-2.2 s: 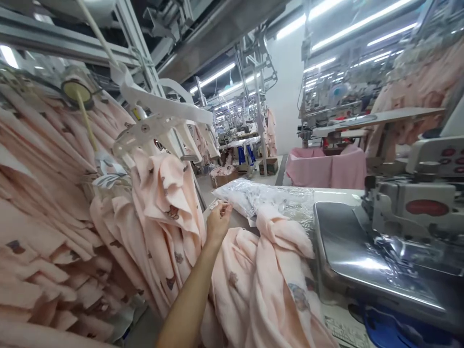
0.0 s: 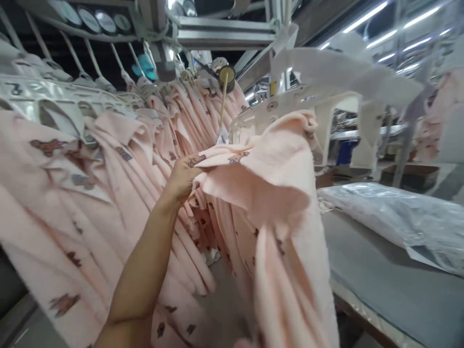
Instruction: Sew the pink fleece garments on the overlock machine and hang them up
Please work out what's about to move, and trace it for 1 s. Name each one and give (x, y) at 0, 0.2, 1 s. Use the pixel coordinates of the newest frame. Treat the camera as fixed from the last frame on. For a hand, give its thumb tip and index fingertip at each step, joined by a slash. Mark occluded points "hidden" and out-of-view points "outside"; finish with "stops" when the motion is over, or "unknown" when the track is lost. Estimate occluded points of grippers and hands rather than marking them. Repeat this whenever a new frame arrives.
pink fleece garment with bear print: (279, 213) (302, 217) (341, 270)
left hand: (221, 166)/(221, 161) (215, 174)/(214, 168) (269, 185)/(270, 184)

